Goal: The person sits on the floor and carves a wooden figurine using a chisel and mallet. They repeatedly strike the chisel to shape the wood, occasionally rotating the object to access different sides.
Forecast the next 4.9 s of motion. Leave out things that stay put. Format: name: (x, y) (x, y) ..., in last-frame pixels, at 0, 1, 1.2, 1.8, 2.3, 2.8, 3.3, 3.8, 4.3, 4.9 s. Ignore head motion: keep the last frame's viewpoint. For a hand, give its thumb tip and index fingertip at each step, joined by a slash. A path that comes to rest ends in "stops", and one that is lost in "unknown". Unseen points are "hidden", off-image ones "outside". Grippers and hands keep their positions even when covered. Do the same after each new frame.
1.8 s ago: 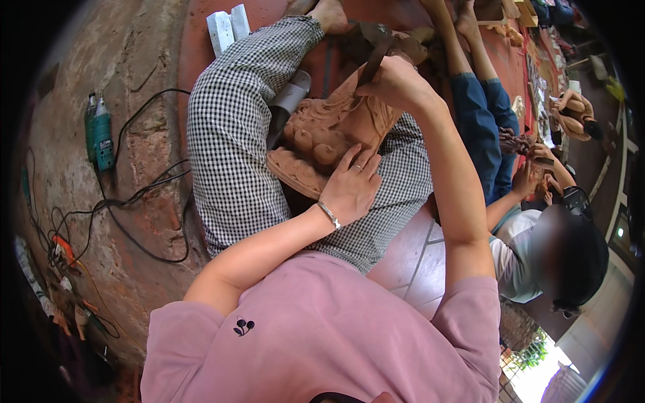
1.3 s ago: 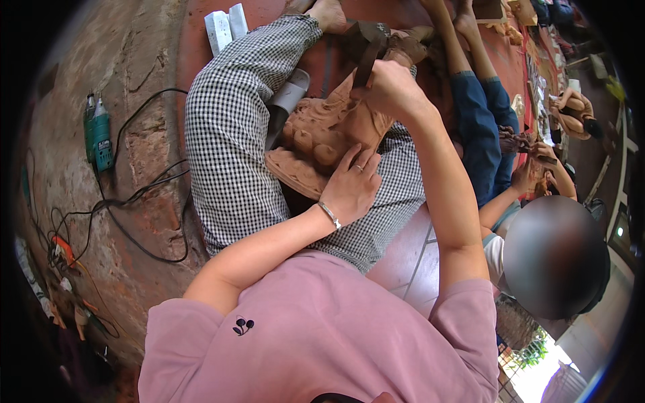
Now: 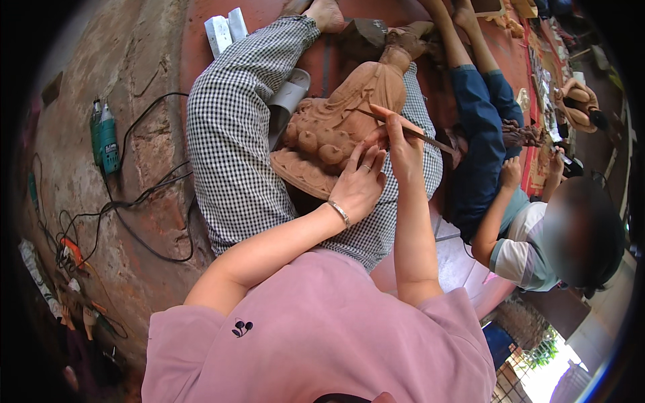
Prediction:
flat dark metal carving chisel: (408, 132) (395, 99) (396, 93) (390, 79) (391, 77) (394, 83) (400, 89) (394, 95) (394, 93) (399, 111)
right hand: (387, 113)/(373, 108) (356, 114)/(361, 106) (357, 107)/(360, 100) (356, 104)/(357, 93) (355, 105)/(354, 96) (354, 105)/(356, 97) (360, 105)/(360, 100) stops

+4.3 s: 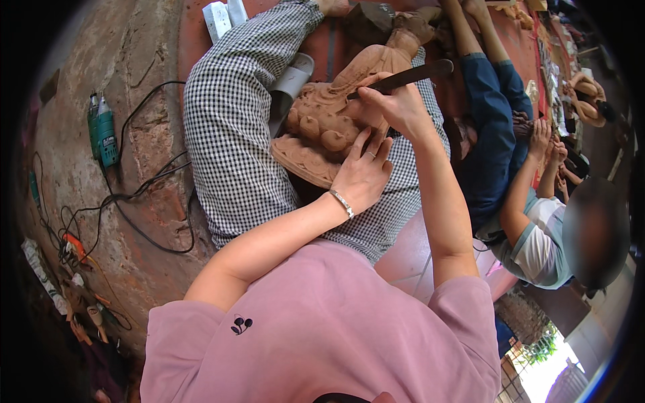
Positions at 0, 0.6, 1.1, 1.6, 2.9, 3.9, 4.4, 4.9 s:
carved wooden figurine: (342, 108) (343, 107) (342, 109) (344, 107) (349, 102) (346, 102) (361, 102) (370, 100)
flat dark metal carving chisel: (403, 79) (408, 97) (411, 105) (407, 84) (429, 110) (383, 87) (391, 75) (396, 72)
left hand: (380, 176)/(378, 163) (382, 174)/(379, 164) (383, 175)/(379, 166) (381, 175)/(379, 164) (379, 174)/(379, 162) (377, 175)/(390, 147) (374, 181)/(384, 150) (355, 190)/(365, 169)
right hand: (362, 90)/(363, 85) (364, 94)/(364, 89) (369, 100)/(370, 97) (364, 94)/(370, 88) (396, 87)/(394, 89) (354, 85)/(364, 83) (365, 77)/(373, 73) (369, 75)/(376, 73)

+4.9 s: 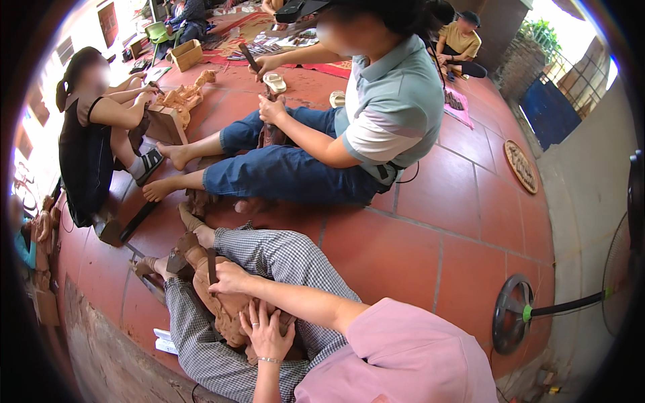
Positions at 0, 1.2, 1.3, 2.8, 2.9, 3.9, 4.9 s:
flat dark metal carving chisel: (213, 269) (216, 276) (220, 271) (229, 256) (230, 256) (227, 257) (217, 265)
left hand: (292, 325)/(277, 314) (296, 320)/(282, 306) (297, 320)/(283, 305) (297, 313)/(282, 303) stops
right hand: (211, 291)/(213, 283) (216, 291)/(219, 284) (217, 287)/(221, 281) (221, 283)/(220, 277) (221, 283)/(221, 277) (219, 283)/(220, 277) (217, 291)/(222, 283)

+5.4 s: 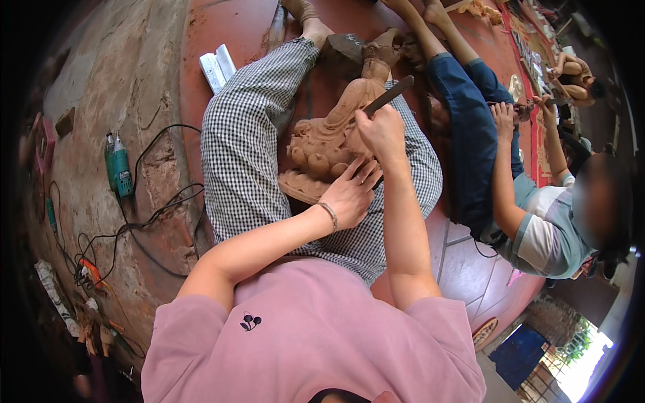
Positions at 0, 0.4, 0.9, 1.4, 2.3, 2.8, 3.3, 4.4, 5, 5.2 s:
flat dark metal carving chisel: (384, 99) (390, 97) (388, 105) (393, 110) (400, 112) (398, 112) (400, 111) (394, 121) (401, 119) (409, 119)
right hand: (357, 113)/(367, 111) (358, 113)/(367, 112) (358, 115)/(367, 109) (361, 116)/(367, 106) (365, 117)/(366, 111) (362, 119)/(366, 111) (364, 117)/(366, 108) (362, 116)/(366, 110) (368, 117)/(367, 112) (376, 112)/(373, 109)

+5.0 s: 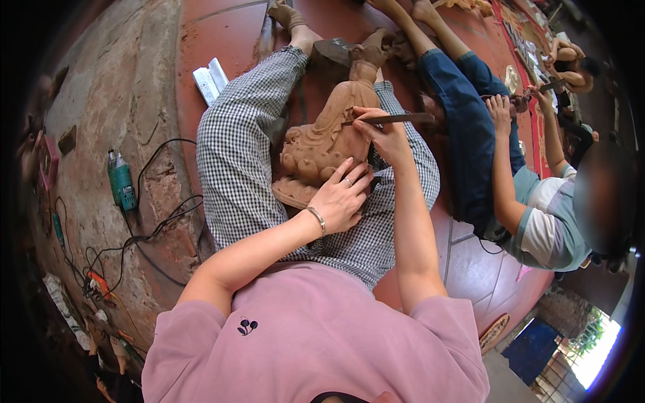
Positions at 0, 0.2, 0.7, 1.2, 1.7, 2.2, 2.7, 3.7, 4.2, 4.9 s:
flat dark metal carving chisel: (392, 119) (400, 119) (394, 102) (394, 105) (391, 97) (396, 102) (398, 100) (372, 92) (351, 82) (351, 84)
right hand: (359, 120)/(357, 115) (367, 114)/(364, 111) (361, 114)/(361, 105) (361, 113)/(360, 105) (362, 111)/(360, 102) (365, 114)/(365, 105) (366, 116)/(361, 107) (361, 114)/(355, 106) (348, 115)/(344, 103) (345, 113)/(342, 100)

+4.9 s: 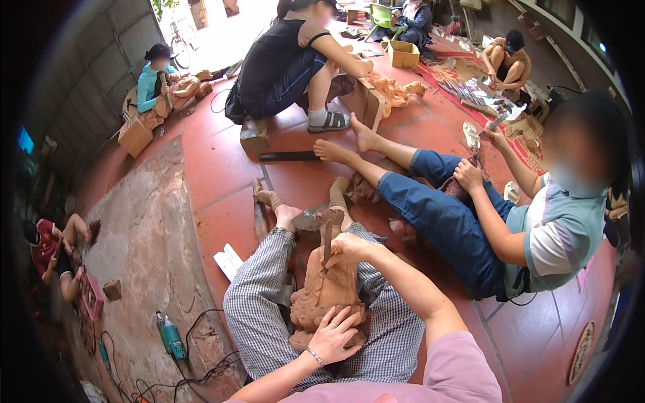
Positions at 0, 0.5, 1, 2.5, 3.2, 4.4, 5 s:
flat dark metal carving chisel: (328, 245) (337, 242) (334, 251) (366, 234) (329, 240) stops
left hand: (359, 347)/(352, 333) (360, 346)/(353, 333) (360, 346)/(353, 333) (341, 349)/(342, 327) (305, 283)/(294, 277) stops
right hand: (331, 269)/(326, 260) (328, 263)/(329, 257) (334, 273)/(331, 267) (339, 251)/(339, 251) (327, 265)/(323, 259) stops

